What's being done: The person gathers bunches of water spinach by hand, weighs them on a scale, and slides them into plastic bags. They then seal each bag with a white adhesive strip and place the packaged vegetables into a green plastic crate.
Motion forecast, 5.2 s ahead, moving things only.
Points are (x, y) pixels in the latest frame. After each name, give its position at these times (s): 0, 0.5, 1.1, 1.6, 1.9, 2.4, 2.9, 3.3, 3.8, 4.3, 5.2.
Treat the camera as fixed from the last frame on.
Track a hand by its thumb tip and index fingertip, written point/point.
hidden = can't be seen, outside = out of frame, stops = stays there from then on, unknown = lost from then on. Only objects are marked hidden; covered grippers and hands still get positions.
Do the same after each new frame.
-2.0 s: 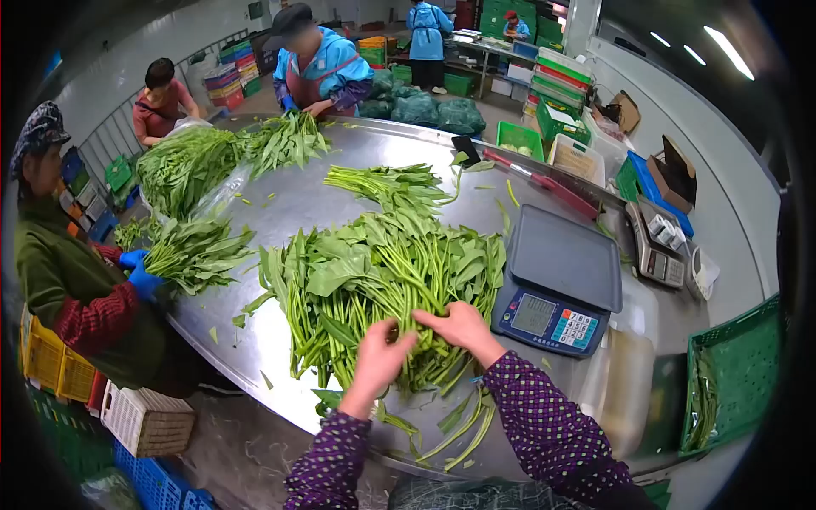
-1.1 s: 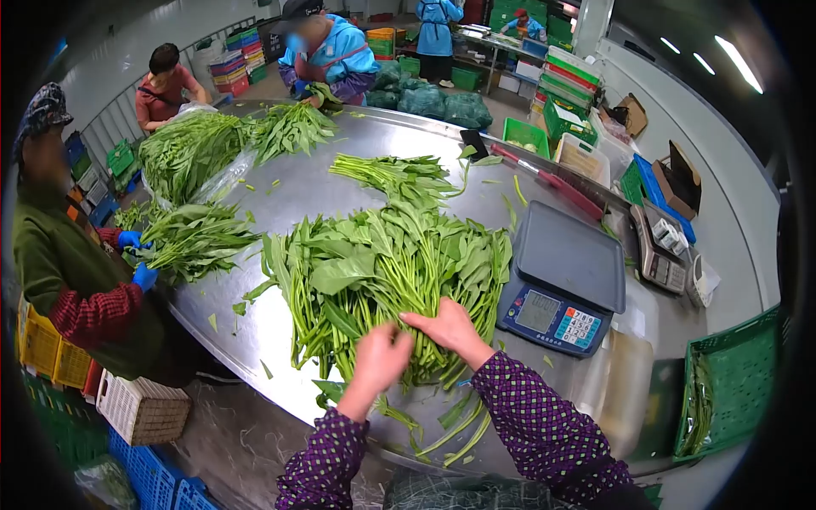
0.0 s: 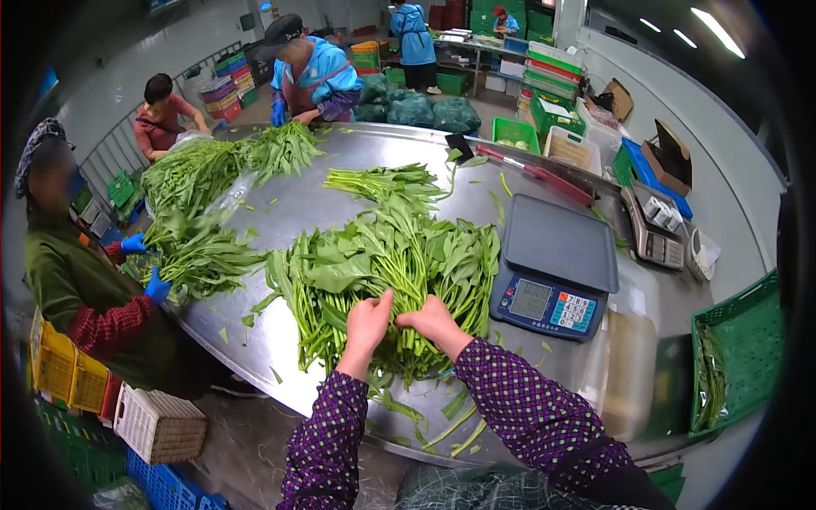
bunch of water spinach: (400, 268) (399, 257) (549, 127) (563, 228) stops
loose water spinach stems: (459, 421) (459, 421) (459, 421) (459, 421) (459, 421) (459, 421) (459, 421) (459, 421) (459, 421) (459, 421) (464, 376)
water spinach leaf scrap: hidden hidden hidden hidden hidden hidden hidden (393, 194) (394, 197) (360, 192) hidden
left hand: (388, 290)/(383, 307) (389, 285)/(390, 295) (589, 194)/(576, 179) (548, 295)/(541, 251) (446, 291)/(453, 254) (421, 271)/(398, 241) (420, 207)/(410, 205) (400, 195)/(390, 197) (406, 202)/(413, 190) (372, 295)/(389, 280) (490, 422)/(467, 405)
right hand: (401, 320)/(408, 315) (399, 313)/(402, 302) (587, 205)/(597, 174) (577, 262)/(594, 254) (539, 259)/(543, 253) (523, 263)/(532, 259) (503, 348)/(504, 343) (507, 367)/(508, 365) (481, 257)/(483, 232) (445, 266)/(450, 240) (586, 400)/(605, 382)

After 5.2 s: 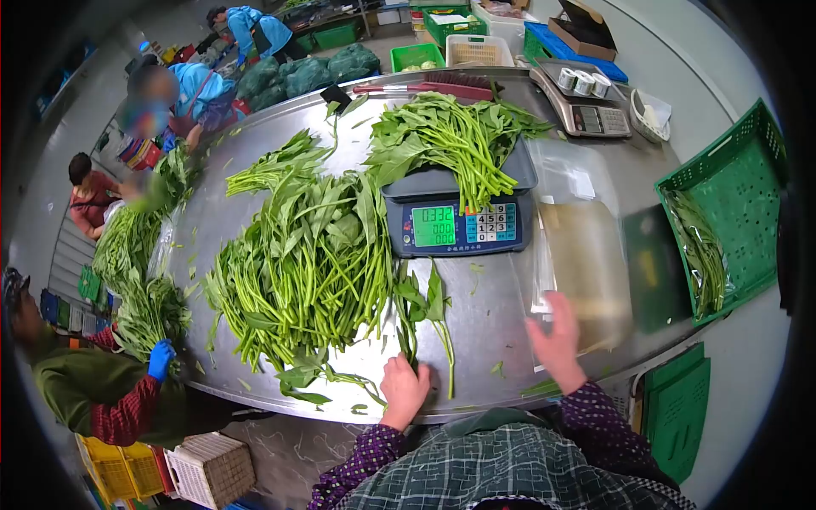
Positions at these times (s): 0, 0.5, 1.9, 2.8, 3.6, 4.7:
bunch of water spinach: (446, 143) (446, 143) (565, 309) (578, 311) (627, 394) (586, 405)
clear plastic bag: (576, 223) (576, 223) (576, 223) (576, 223) (578, 242) (599, 244)
translucent beige plastic sheet: (583, 272) (578, 280) (580, 260) (579, 302) (623, 382) (589, 385)
loose water spinach stems: (418, 319) (408, 299) hidden hidden hidden hidden
left hand: (435, 368)/(405, 356) (387, 343)/(382, 318) (552, 263)/(575, 240) (597, 281)/(558, 260) (574, 326)/(585, 304) (628, 326)/(636, 320)
right hand: (528, 324)/(546, 298) (530, 347)/(539, 336) (592, 266)/(583, 238) (588, 253)/(595, 250) (633, 384)/(652, 360) (597, 373)/(630, 337)

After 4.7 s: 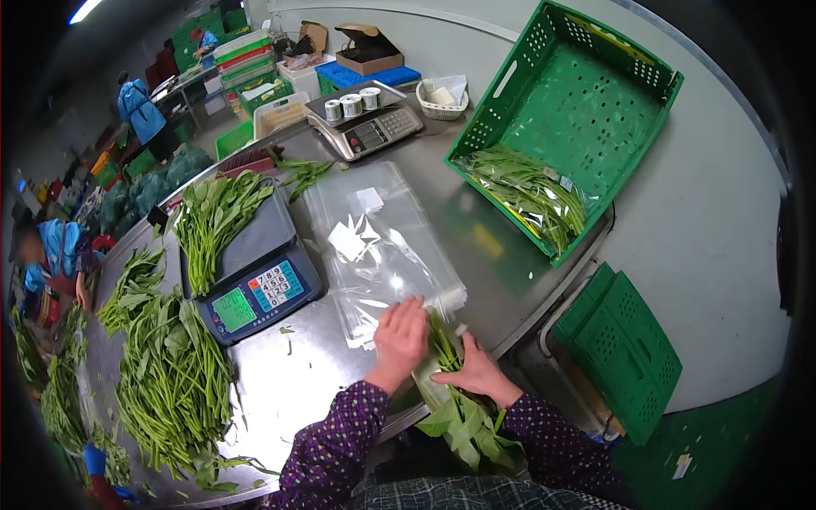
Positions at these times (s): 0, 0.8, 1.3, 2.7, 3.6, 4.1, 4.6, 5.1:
bunch of water spinach: (462, 405) (452, 415) (401, 404) (376, 298) (369, 288) (377, 274) (429, 356) (455, 320)
clear plastic bag: (383, 255) (386, 262) (388, 272) (385, 325) (390, 296) (390, 294) (431, 323) (439, 329)
translucent beige plastic sheet: (446, 389) (443, 388) (408, 363) (392, 321) (396, 280) (396, 269) (515, 16) (425, 179)
white adhesive strip: hidden hidden hidden hidden hidden hidden (478, 351) (490, 334)
left hand: (427, 323)/(429, 315) (424, 366)/(437, 347) (363, 360)/(355, 356) (287, 317)/(227, 230) (393, 342)/(389, 326) (390, 302)/(384, 301) (361, 358)/(342, 330) (399, 456)/(414, 443)
right hand: (434, 378)/(466, 324) (431, 379)/(467, 332) (440, 348)/(427, 345) (464, 268)/(443, 214) (414, 306)/(431, 287) (417, 236)/(423, 220) (593, 357)/(577, 309) (526, 378)/(521, 365)

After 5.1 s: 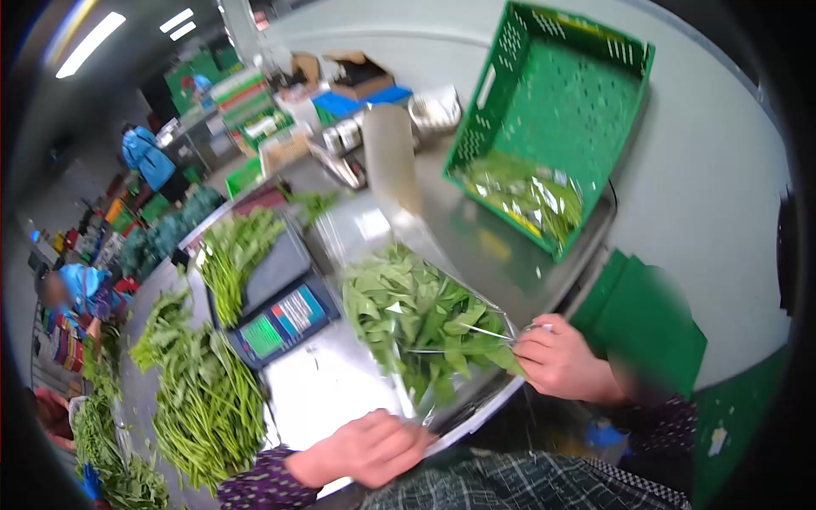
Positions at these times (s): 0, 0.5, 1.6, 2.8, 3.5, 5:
bunch of water spinach: (418, 319) (433, 392) (423, 406) (431, 394) (426, 384) (428, 396)
clear plastic bag: (421, 329) (438, 401) (428, 417) (434, 401) (430, 392) (434, 407)
white adhesive strip: (478, 331) (494, 433) (471, 478) (455, 428) (459, 420) (470, 465)
left hand: (408, 447)/(419, 433) (439, 479)/(446, 467) (515, 509)/(515, 501) (441, 456)/(445, 434) (448, 468)/(459, 439) (412, 485)/(422, 472)
right hand: (526, 370)/(519, 358) (450, 446)/(450, 432) (539, 499)/(527, 494) (457, 397)/(445, 396) (435, 377)/(438, 358) (532, 432)/(535, 428)

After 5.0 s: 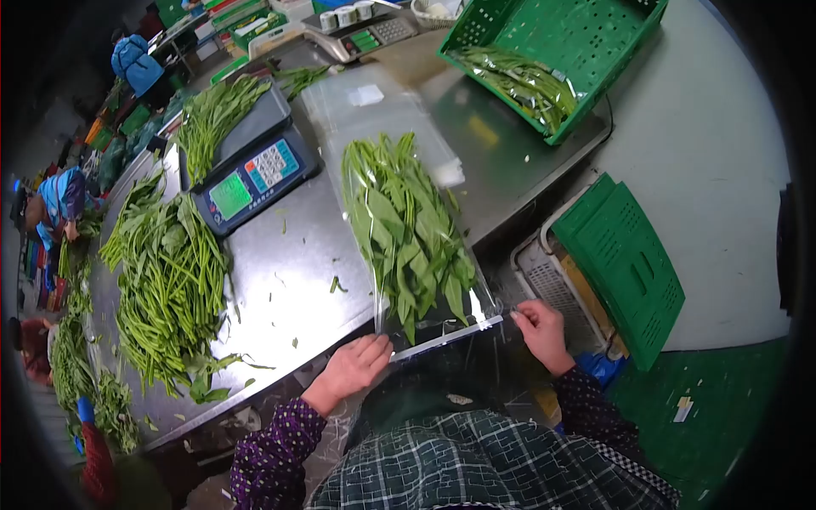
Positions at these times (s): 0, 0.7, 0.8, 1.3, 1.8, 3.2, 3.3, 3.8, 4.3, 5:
bunch of water spinach: (405, 229) (396, 230) (396, 232) (398, 229) (399, 225) (484, 1) outside (525, 66) stops
clear plastic bag: (411, 245) (400, 243) (399, 244) (401, 240) (403, 234) (482, 0) outside (525, 66) stops
translucent beige plastic sheet: (414, 61) (414, 61) (414, 61) (414, 61) (414, 61) (414, 61) (414, 61) (414, 61) (406, 5) (331, 129)
white adhesive strip: (446, 338) (428, 341) (406, 347) (453, 347) hidden hidden hidden hidden hidden hidden
left hand: (378, 364)/(390, 346) (374, 343)/(372, 338) (377, 348)/(376, 342) (373, 348)/(371, 340) (373, 333)/(379, 318) (431, 136)/(430, 135) (404, 164)/(400, 162) (390, 175)/(386, 182) (343, 202)/(343, 204) (226, 292)/(219, 299)
right hand: (515, 316)/(518, 312) (440, 381)/(447, 373) (423, 366)/(429, 358) (473, 387)/(470, 380) (470, 302)/(462, 296) (532, 40)/(539, 19) (552, 11)/outside (403, 68)/(394, 48) (436, 2)/(440, 3) (289, 272)/(301, 275)

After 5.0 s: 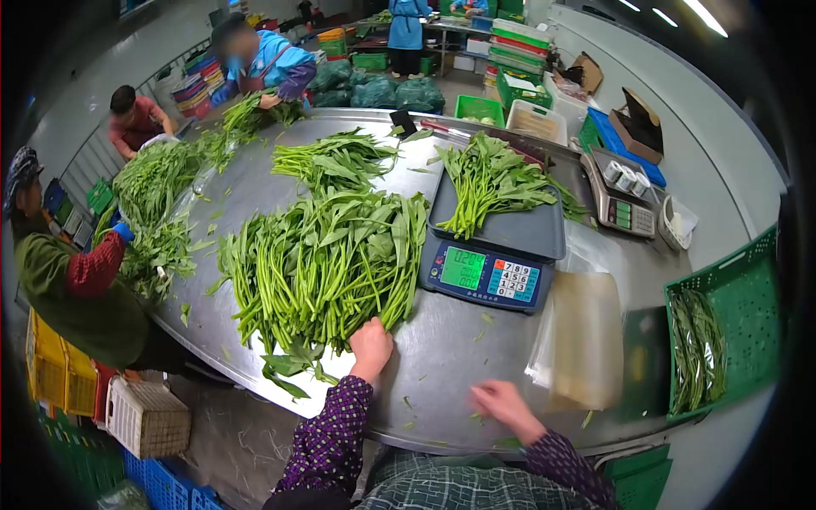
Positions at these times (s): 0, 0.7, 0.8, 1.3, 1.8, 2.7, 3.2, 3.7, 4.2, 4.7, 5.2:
small bunch of water spinach: (398, 274) (446, 269) (475, 214) (527, 162) (593, 87) (561, 149) (589, 97) (506, 175) (500, 194) stops
few leafy water spinach stalks: hidden hidden hidden hidden (489, 141) (507, 223) (442, 222) (416, 303) (461, 348) (417, 368) (408, 350)
left hand: (387, 332)/(377, 332) (409, 346)/(403, 339) (417, 339)/(410, 329) (407, 329)/(398, 322) (504, 191)/(475, 173) (523, 226)/(527, 215) (458, 216)/(470, 218) (452, 310)/(457, 317) (474, 392)/(482, 403) (425, 360)/(435, 358) (415, 347)/(436, 367)
right hand: (473, 391)/(474, 395) (471, 329)/(479, 315) (505, 266)/(514, 249) (518, 178)/(527, 182) (584, 199)/(589, 190) (552, 223)/(563, 213) (580, 164)/(588, 160) (476, 203)/(506, 205) (454, 310)/(421, 315) (479, 342)/(455, 365) (421, 378)/(425, 373)

